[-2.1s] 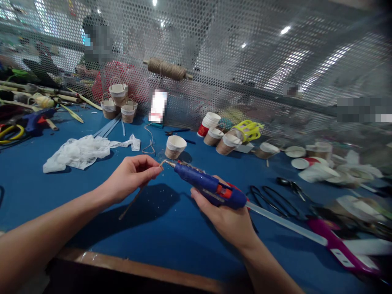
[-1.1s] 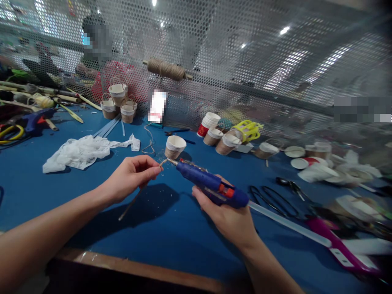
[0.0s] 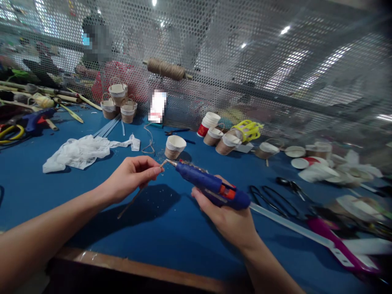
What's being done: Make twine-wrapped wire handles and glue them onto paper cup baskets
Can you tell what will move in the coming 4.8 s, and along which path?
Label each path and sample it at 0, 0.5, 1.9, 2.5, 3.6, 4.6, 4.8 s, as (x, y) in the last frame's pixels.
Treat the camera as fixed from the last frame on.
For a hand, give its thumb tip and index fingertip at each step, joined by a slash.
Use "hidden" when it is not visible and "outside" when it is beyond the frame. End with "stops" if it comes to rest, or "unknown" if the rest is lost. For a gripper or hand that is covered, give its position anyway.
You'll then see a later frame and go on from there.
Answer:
blue hot glue gun: (216, 187) (216, 186) (218, 179) (228, 155) (209, 155) (213, 160) (213, 160)
twine-wrapped wire piece: (141, 189) (142, 186) (143, 181) (150, 174) (145, 176) (224, 175) (262, 179)
left hand: (162, 169)/(159, 174) (163, 171)/(158, 173) (161, 168)/(160, 174) (160, 165)/(160, 173) (153, 154)/(153, 156) outside/(231, 236) (243, 291)/(231, 221)
right hand: (196, 192)/(195, 187) (196, 191)/(194, 184) (198, 182)/(194, 191) (214, 156)/(215, 158) (201, 156)/(203, 159) (217, 177)/(221, 187) (245, 181)/(246, 191)

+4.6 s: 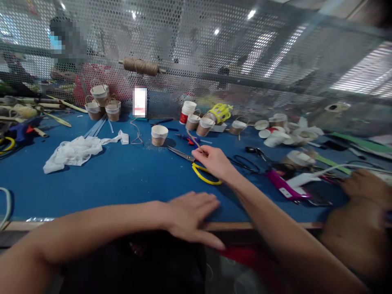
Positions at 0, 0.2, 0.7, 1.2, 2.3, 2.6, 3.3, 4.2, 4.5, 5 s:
twine-wrapped wire piece: (199, 149) (223, 146) (221, 157) (187, 151) (152, 167) (151, 164) (145, 162) (144, 170) stops
left hand: (216, 235)/(209, 193) (213, 220)/(207, 182) (246, 279)/(248, 229) (213, 253)/(214, 214) (157, 158)/(161, 172) (157, 158)/(160, 169) (153, 153)/(156, 162) (155, 156)/(153, 166) stops
right hand: (194, 152)/(198, 159) (212, 149)/(215, 157) (211, 160)/(214, 168) (188, 154)/(182, 161) (167, 152)/(159, 151) (168, 152)/(160, 152) (164, 150)/(157, 149) (158, 155)/(153, 156) stops

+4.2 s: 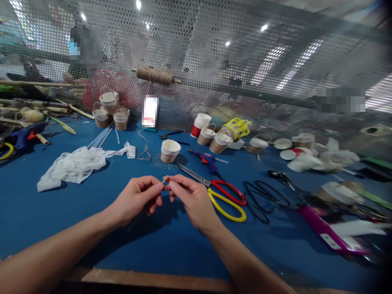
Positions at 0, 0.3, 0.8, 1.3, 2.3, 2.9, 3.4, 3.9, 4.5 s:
twine-wrapped wire piece: (151, 199) (150, 200) (149, 198) (148, 195) (146, 194) (144, 191) (140, 189) (138, 187) (133, 186)
left hand: (166, 183)/(162, 195) (166, 183)/(162, 195) (165, 183)/(161, 194) (164, 183)/(161, 191) (165, 182)/(160, 191) (162, 182)/(155, 189) (158, 183)/(153, 188) (156, 182)/(152, 188) (149, 180)/(148, 188)
right hand: (169, 182)/(163, 181) (170, 183)/(163, 182) (170, 185)/(161, 180) (170, 185)/(160, 181) (169, 188)/(159, 180) (168, 190)/(158, 179) (166, 192)/(155, 177) (165, 193)/(154, 178) (163, 194)/(152, 180)

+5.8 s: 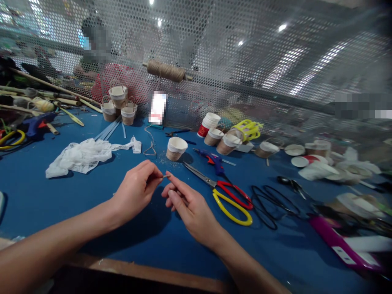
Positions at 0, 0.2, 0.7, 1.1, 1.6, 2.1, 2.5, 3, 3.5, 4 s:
twine-wrapped wire piece: (141, 182) (142, 182) (140, 179) (139, 179) (138, 179) (138, 178) (140, 177) (151, 187) (149, 199) (149, 201)
left hand: (159, 176)/(160, 181) (158, 177)/(159, 182) (158, 176)/(160, 182) (157, 174)/(159, 181) (153, 174)/(157, 180) (152, 174)/(157, 179) (157, 173)/(157, 177) (169, 184)/(164, 185) (172, 184)/(166, 188) (173, 187)/(166, 193)
right hand: (170, 192)/(163, 171) (169, 192)/(162, 172) (169, 190)/(160, 175) (169, 190)/(159, 177) (168, 192)/(158, 177) (167, 195)/(158, 180) (171, 189)/(169, 199) (177, 178)/(175, 183) (182, 173)/(188, 195) (178, 179)/(174, 179)

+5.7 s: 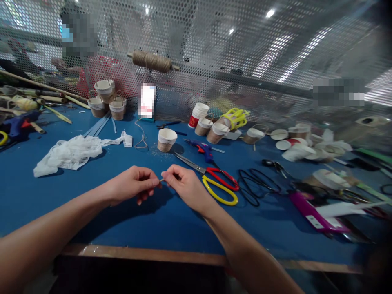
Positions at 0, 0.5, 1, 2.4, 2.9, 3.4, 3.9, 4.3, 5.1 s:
twine-wrapped wire piece: (145, 190) (143, 191) (138, 195) (135, 181) (136, 179) (141, 176) (145, 189) (160, 183) (157, 170)
left hand: (164, 181)/(157, 188) (163, 180)/(157, 188) (161, 180)/(155, 187) (154, 165)/(150, 172) (156, 162)/(153, 171) (152, 154)/(150, 161) (157, 163)/(150, 165) (154, 162)/(148, 157) (155, 172)/(149, 177)
right hand: (161, 170)/(167, 182) (161, 172)/(167, 184) (163, 169)/(165, 176) (329, 153)/(276, 181) (188, 155)/(198, 177) (168, 173)/(162, 175) (151, 176)/(156, 178) (154, 174)/(156, 179) (164, 169)/(164, 172)

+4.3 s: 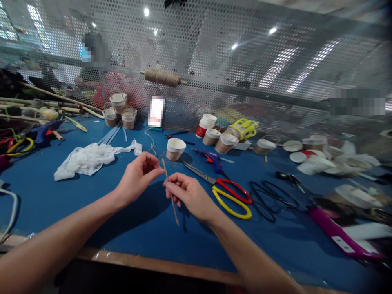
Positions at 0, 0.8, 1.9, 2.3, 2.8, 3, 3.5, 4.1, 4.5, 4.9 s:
twine-wrapped wire piece: (170, 192) (166, 179) (176, 172) (176, 172) (177, 170) (178, 171) (176, 173) (173, 171) (168, 172) (169, 182)
left hand: (164, 171)/(159, 165) (165, 180)/(158, 185) (172, 184)/(164, 187) (169, 181)/(166, 185) (169, 180)/(164, 184) (170, 182)/(165, 185) (171, 184)/(167, 185) (169, 179)/(166, 183) (165, 177)/(163, 183) (167, 181)/(164, 189)
right hand: (164, 182)/(167, 187) (173, 178)/(173, 181) (179, 173)/(177, 173) (178, 176)/(176, 178) (180, 175)/(178, 179) (181, 174)/(179, 178) (178, 174)/(176, 180) (183, 180)/(182, 186) (174, 184)/(173, 186) (176, 182)/(170, 194)

